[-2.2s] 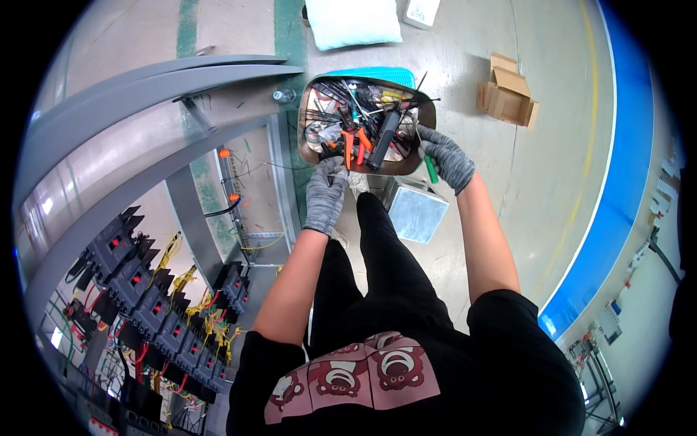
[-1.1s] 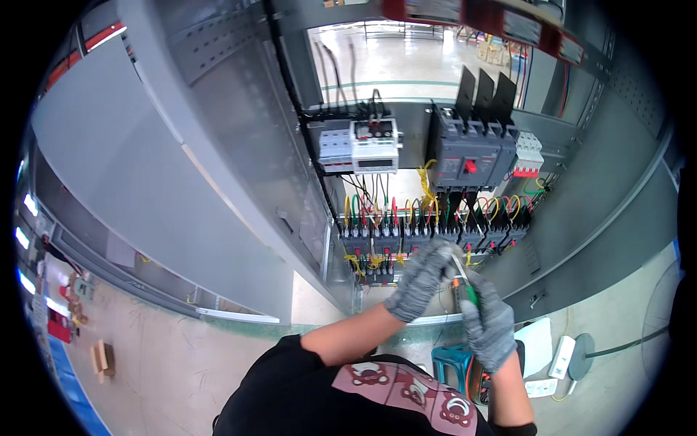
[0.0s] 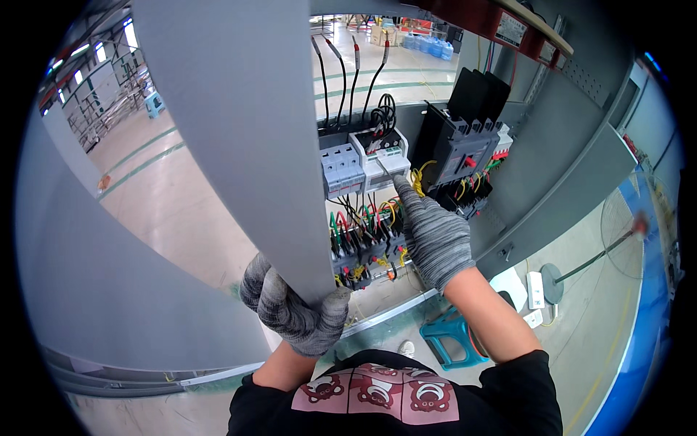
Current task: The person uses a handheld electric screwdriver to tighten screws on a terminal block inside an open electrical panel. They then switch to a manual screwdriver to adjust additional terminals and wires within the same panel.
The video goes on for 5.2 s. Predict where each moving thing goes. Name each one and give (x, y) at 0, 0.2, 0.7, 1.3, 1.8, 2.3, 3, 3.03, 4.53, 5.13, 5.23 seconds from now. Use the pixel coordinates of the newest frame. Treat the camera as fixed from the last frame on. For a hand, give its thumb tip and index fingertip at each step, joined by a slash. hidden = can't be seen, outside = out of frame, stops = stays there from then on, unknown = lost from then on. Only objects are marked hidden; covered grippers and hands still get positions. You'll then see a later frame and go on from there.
green-handled manual screwdriver: (392, 178) (390, 177) (385, 173) (386, 176) (388, 175) (383, 175) (388, 179) (388, 179) (373, 166) (377, 174) (379, 173)
left hand: (347, 286)/(281, 259) (343, 288)/(281, 260) (342, 297)/(274, 268) (336, 298)/(275, 270) (354, 282)/(278, 259) (348, 280)/(273, 260) (342, 281)/(276, 259) (344, 280)/(276, 258) (338, 276)/(273, 258) (342, 279)/(273, 259) (344, 277)/(273, 255)
right hand: (413, 216)/(402, 181) (406, 210)/(398, 180) (398, 207)/(389, 180) (402, 190)/(386, 175) (397, 207)/(391, 178) (405, 217)/(388, 175) (394, 190)/(385, 171) (394, 189)/(384, 172) (393, 210)/(381, 175) (385, 188)/(377, 171) (385, 188)/(377, 170)

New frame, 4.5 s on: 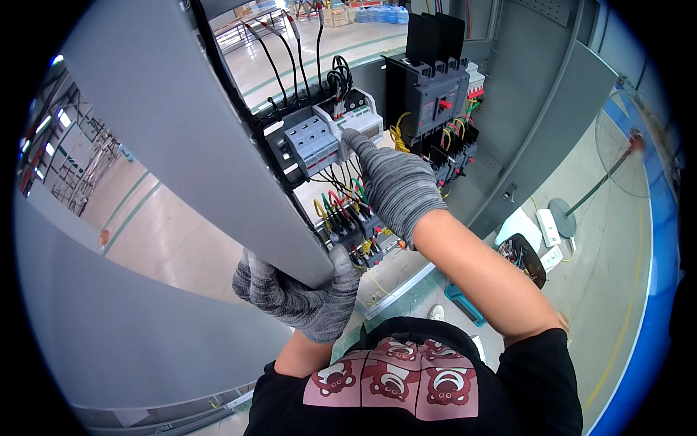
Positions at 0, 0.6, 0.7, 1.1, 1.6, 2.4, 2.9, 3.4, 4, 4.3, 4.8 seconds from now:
green-handled manual screwdriver: (346, 134) (350, 138) (350, 137) (369, 182) (442, 232) (454, 245) (457, 249) (456, 248) (454, 248) (459, 245) (509, 273)
left hand: (334, 251)/(256, 246) (338, 253)/(258, 247) (340, 250)/(256, 244) (386, 270)/(365, 263) (310, 115)/(297, 109) (308, 112)/(296, 113) (314, 104)/(296, 103) (310, 100)/(292, 100) (322, 104)/(305, 101) (332, 100)/(323, 93) (382, 170)/(369, 158)
right hand: (377, 172)/(356, 141) (361, 150)/(349, 137) (362, 150)/(350, 136) (388, 193)/(373, 190) (454, 238)/(441, 241) (466, 252)/(456, 258) (466, 255)/(457, 261) (467, 254)/(457, 260) (464, 254)/(454, 260) (469, 250)/(460, 255) (507, 276)/(505, 272)

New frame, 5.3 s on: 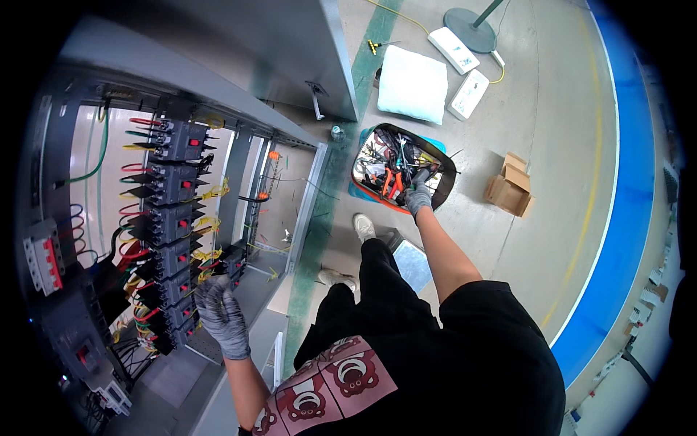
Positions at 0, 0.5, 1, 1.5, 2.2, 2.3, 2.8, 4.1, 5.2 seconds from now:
dark gray electric screwdriver: (420, 179) (420, 179) (426, 201) (256, 332) outside outside outside (209, 435) (204, 414)
left hand: (224, 292)/(222, 280) (238, 284)/(239, 272) (233, 294)/(232, 283) (214, 347)/(204, 326) (168, 421)/(150, 399) (152, 431)/(136, 415) unknown
right hand: (410, 187)/(411, 182) (409, 181)/(414, 188) (432, 192)/(420, 194) (287, 313)/(282, 270) (196, 418)/(198, 401) (197, 420)/(202, 407) (220, 412)/(221, 396) (214, 399)/(217, 388) (215, 387)/(219, 375)

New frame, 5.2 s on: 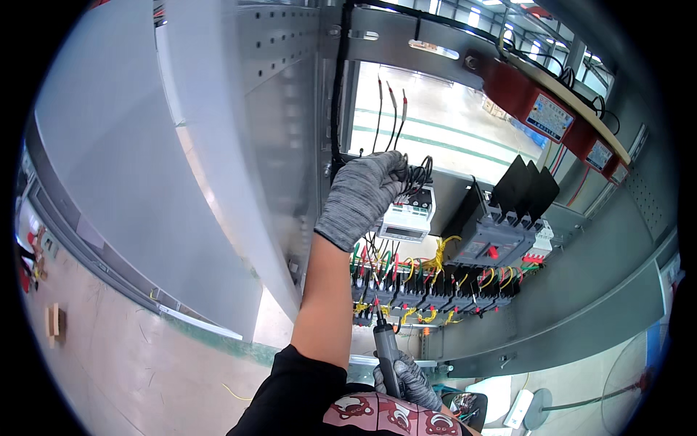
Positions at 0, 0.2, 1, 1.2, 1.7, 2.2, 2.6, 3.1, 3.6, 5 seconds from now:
dark gray electric screwdriver: (387, 356) (391, 353) (398, 353) (405, 341) (399, 304) (396, 287) (398, 294) (391, 297) (386, 290) (392, 297)
left hand: (396, 183)/(398, 168) (397, 182)/(395, 170) (399, 174)/(391, 168) (400, 174)/(394, 167) (397, 174)/(389, 164) (398, 181)/(395, 169) (389, 191)/(387, 174) (401, 196)/(392, 184) (410, 193)/(402, 180) (396, 188)/(390, 174)
right hand: (398, 362)/(382, 356) (402, 359)/(385, 352) (407, 358)/(391, 353) (418, 347)/(399, 339) (416, 315)/(391, 307) (413, 297)/(386, 297) (416, 299)/(385, 309) (404, 302)/(382, 304) (400, 291)/(378, 291) (406, 299)/(382, 302)

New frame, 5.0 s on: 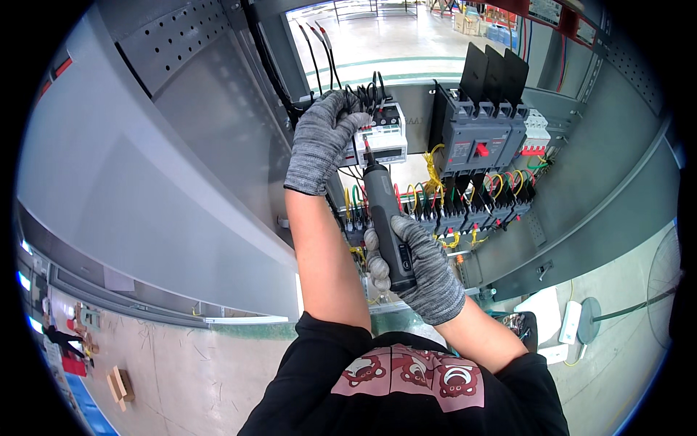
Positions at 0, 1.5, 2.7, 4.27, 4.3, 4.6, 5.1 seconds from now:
green-handled manual screwdriver: hidden hidden hidden (507, 344) (507, 344) (503, 349) (516, 293)
dark gray electric screwdriver: (387, 221) (372, 218) (374, 217) (511, 347) (511, 346) (510, 348) hidden
right hand: (400, 219)/(377, 229) (383, 213)/(356, 229) (387, 209)/(361, 217) (500, 350)/(504, 353) (499, 349)/(502, 353) (494, 354)/(500, 353) (511, 303)/(507, 298)

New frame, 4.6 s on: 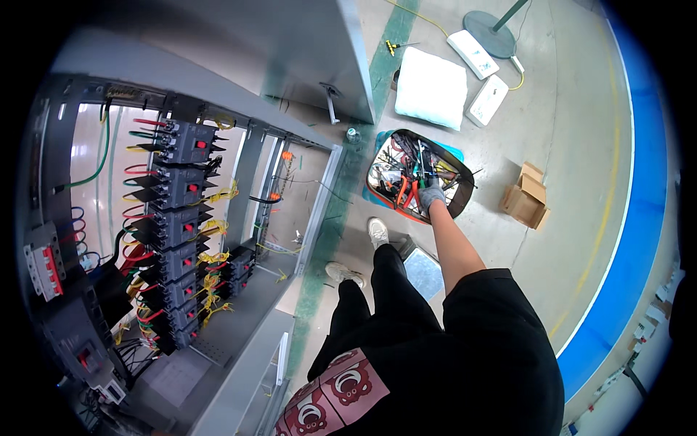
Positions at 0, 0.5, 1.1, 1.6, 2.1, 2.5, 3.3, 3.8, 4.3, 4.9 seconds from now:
green-handled manual screwdriver: (421, 174) (285, 253) (137, 398) (134, 398) (131, 387) (125, 377) (119, 381) (114, 377) (123, 386) (114, 380)
left hand: (104, 407)/(96, 398) (101, 386)/(98, 383) (102, 388)/(99, 384) (101, 387)/(99, 384) (101, 384)/(98, 381) (100, 384)/(95, 380) (98, 386)/(93, 380) (99, 387)/(94, 381) (101, 390)/(98, 386) (100, 382)/(95, 378)
right hand: (419, 190)/(425, 178) (292, 278)/(288, 264) (144, 408)/(149, 406) (142, 406)/(147, 410) (139, 401)/(136, 388) (140, 390)/(127, 377) (131, 398)/(115, 385) (136, 392)/(114, 381) (131, 401)/(123, 391) (138, 396)/(119, 386)

